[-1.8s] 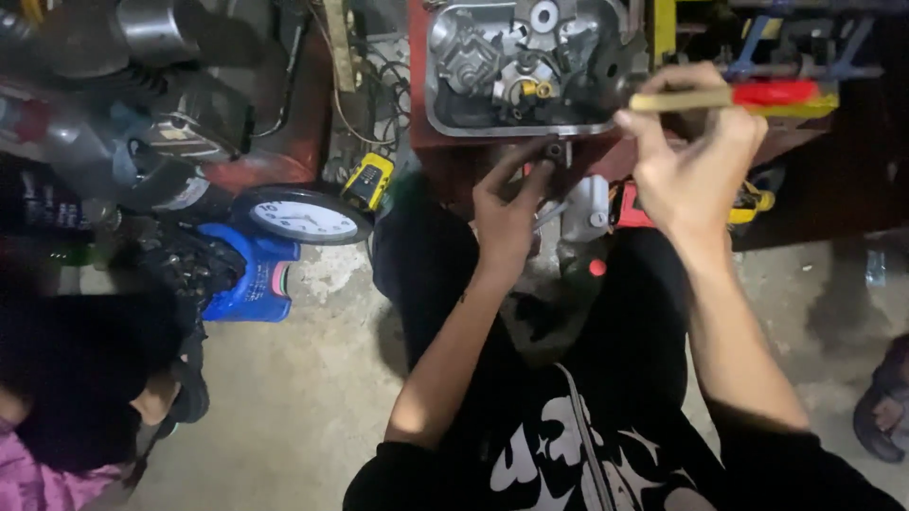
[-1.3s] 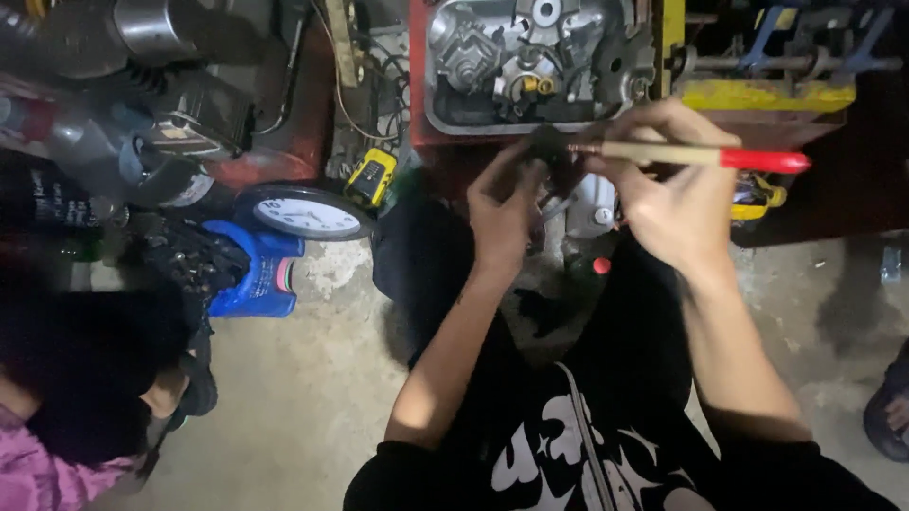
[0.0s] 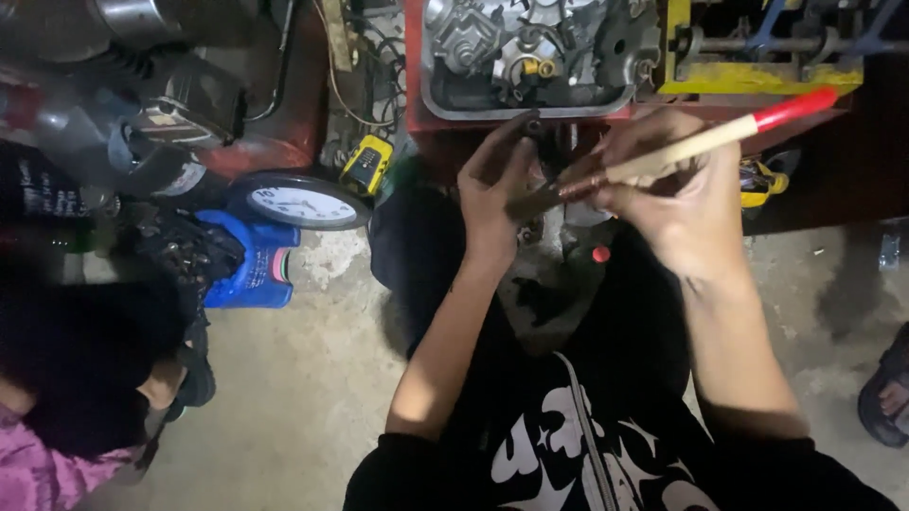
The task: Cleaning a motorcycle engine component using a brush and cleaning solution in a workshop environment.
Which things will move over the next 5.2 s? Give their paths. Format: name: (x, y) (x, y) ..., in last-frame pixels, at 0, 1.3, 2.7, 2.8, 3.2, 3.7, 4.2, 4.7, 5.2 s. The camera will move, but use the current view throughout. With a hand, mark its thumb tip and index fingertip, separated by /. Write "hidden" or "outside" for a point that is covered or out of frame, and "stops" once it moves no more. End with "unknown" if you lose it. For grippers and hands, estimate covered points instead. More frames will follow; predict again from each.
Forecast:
wooden paintbrush with red-tipped handle: (670, 153) (715, 102) (779, 117) (780, 116) (779, 122) (775, 113) (762, 111) (735, 151) (750, 109)
small dark ring-shaped metal part: (533, 129) (544, 137) hidden hidden hidden (555, 80) (565, 103) (554, 117) (556, 129)
left hand: (529, 146)/(532, 120) (538, 154)/(536, 125) (494, 69)/(517, 33) (491, 57)/(512, 36) (500, 57)/(520, 41) (540, 97)/(557, 63) (548, 113)/(578, 86) (549, 131)/(559, 94) (554, 142)/(551, 109)
right hand: (594, 174)/(611, 152) (655, 111)/(638, 90) (685, 120)/(731, 105) (685, 122)/(728, 109) (687, 129)/(728, 112) (682, 120)/(732, 100) (666, 103)/(724, 90) (646, 111)/(649, 111) (676, 96)/(704, 86)

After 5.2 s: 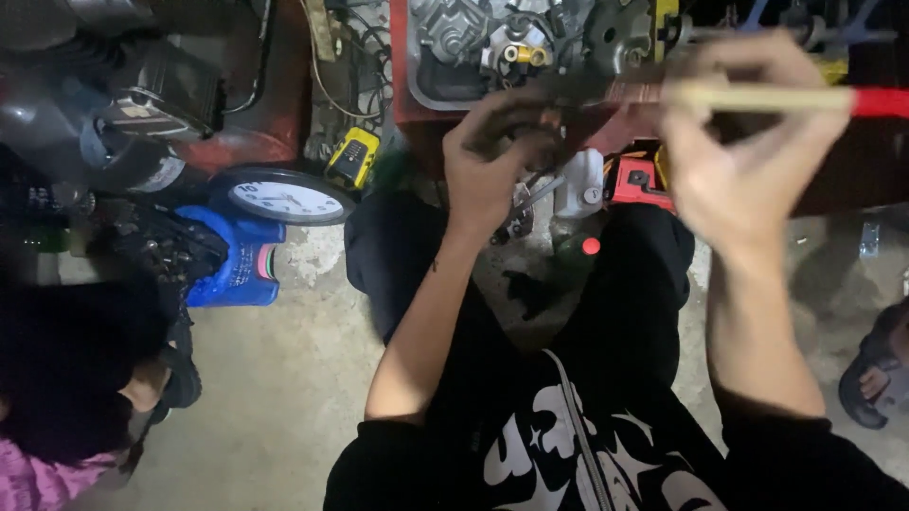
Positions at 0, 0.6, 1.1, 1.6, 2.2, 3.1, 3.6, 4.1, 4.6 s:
wooden paintbrush with red-tipped handle: (746, 97) (734, 141) (751, 111) (674, 182) (688, 201) (667, 188) (628, 180) (670, 175) (764, 133)
small dark ring-shaped metal part: (547, 119) (542, 117) (545, 104) (534, 104) (531, 103) (525, 100) (518, 100) (531, 98) (526, 98)
left hand: (544, 133)/(542, 99) (538, 127)/(534, 97) (526, 118)/(537, 96) (519, 114)/(534, 88) (515, 111)/(540, 108) (511, 107)/(529, 90) (509, 109)/(526, 95) (518, 109)/(540, 99) (511, 110)/(525, 87)
right hand: (670, 84)/(699, 73) (671, 103)/(674, 103) (689, 83)/(694, 80) (628, 128)/(601, 146) (613, 151)/(599, 171) (605, 141)/(588, 159) (596, 146)/(569, 158) (627, 134)/(590, 156) (686, 114)/(729, 106)

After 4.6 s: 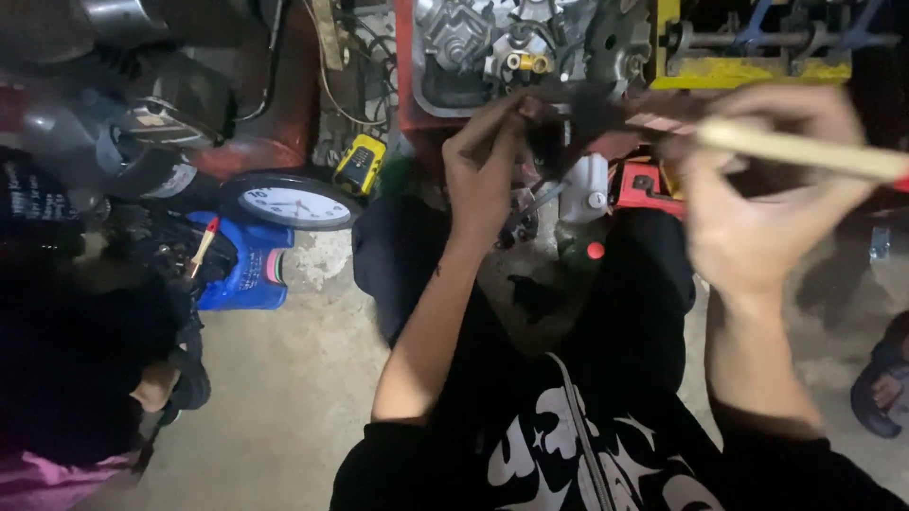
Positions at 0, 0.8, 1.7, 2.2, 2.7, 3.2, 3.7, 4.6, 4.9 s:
wooden paintbrush with red-tipped handle: (760, 142) (700, 169) (655, 196) (646, 225) (725, 201) (630, 230) (626, 236) (660, 172) (670, 177)
small dark ring-shaped metal part: (530, 108) (534, 115) (537, 117) (536, 125) (534, 111) (525, 117) (522, 116) (541, 123) (545, 119)
left hand: (515, 119)/(529, 98) (524, 128)/(528, 100) (528, 130)/(531, 106) (529, 139)/(529, 113) (526, 126)/(530, 104) (525, 127)/(527, 103) (519, 123)/(525, 103) (540, 127)/(549, 111) (539, 122)/(544, 100)
right hand: (684, 124)/(725, 117) (593, 130)/(634, 121) (558, 124)/(577, 118) (556, 146)/(569, 143) (613, 105)/(655, 112) (542, 164)/(564, 153) (538, 166)/(555, 157) (580, 108)/(603, 106) (582, 103)/(606, 106)

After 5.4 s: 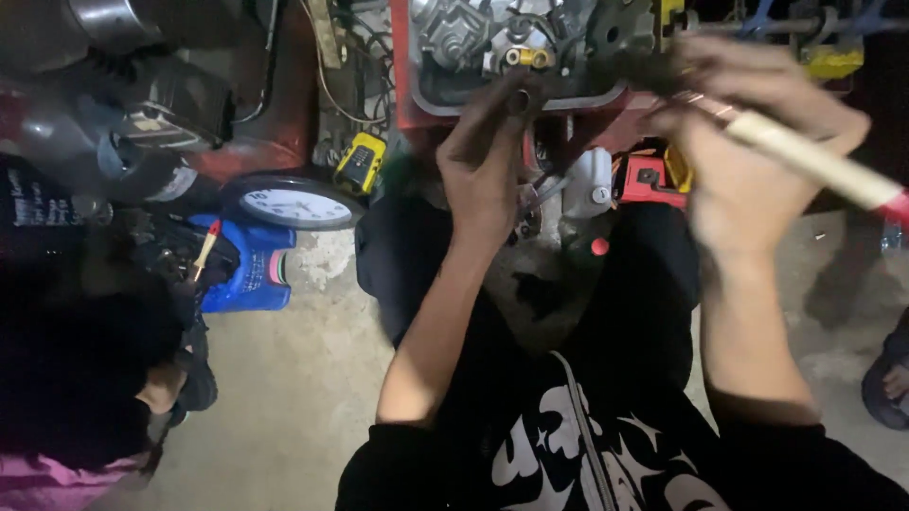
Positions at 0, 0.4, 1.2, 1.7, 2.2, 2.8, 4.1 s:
wooden paintbrush with red-tipped handle: (774, 139) (719, 143) (745, 95) (773, 95) (763, 104) (752, 114) (780, 219)
small dark ring-shaped metal part: (523, 99) (529, 119) (542, 123) (529, 125) (502, 130) (515, 143) hidden
left hand: (520, 119)/(513, 83) (528, 133)/(506, 88) (541, 137)/(468, 67) (524, 143)/(511, 110) (495, 156)/(496, 127) (514, 160)/(515, 134) (470, 83)/(500, 47)
right hand: (648, 93)/(684, 87) (604, 126)/(638, 114) (661, 75)/(670, 81) (645, 88)/(679, 82) unknown

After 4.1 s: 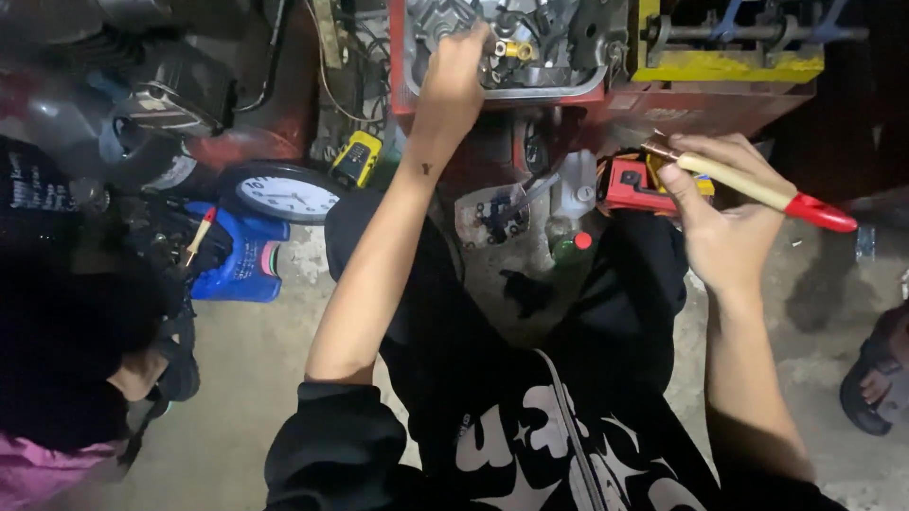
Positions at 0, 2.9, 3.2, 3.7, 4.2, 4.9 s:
wooden paintbrush with red-tipped handle: (731, 176) (506, 104) stops
left hand: (460, 67)/(489, 33) (464, 18)/(512, 29) (463, 25)/(496, 29) (445, 46)/(492, 39) (463, 15)/(511, 33) (459, 17)/(505, 28)
right hand: (659, 161)/(674, 142) outside outside outside outside outside

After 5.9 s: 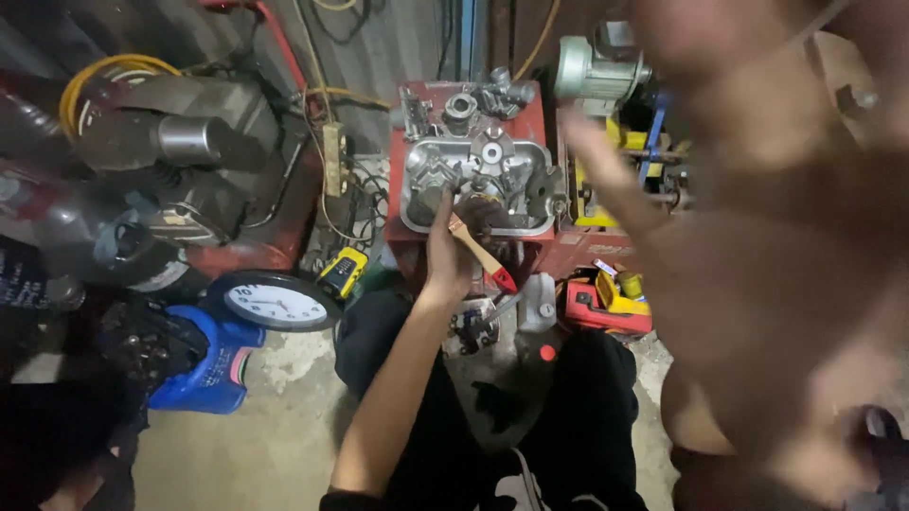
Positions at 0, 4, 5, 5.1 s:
wooden paintbrush with red-tipped handle: (476, 248) (613, 225) (606, 241) (603, 231)
grey cast-metal engine housing: (435, 179) (484, 201) (474, 195) (477, 192)
left hand: (448, 192)/(486, 203) (458, 152)/(479, 161) (451, 145)/(474, 141) (451, 143)/(473, 139)
right hand: (805, 191)/(761, 53) (580, 208)/(586, 210) (562, 222)/(556, 237) (562, 219)/(558, 220)

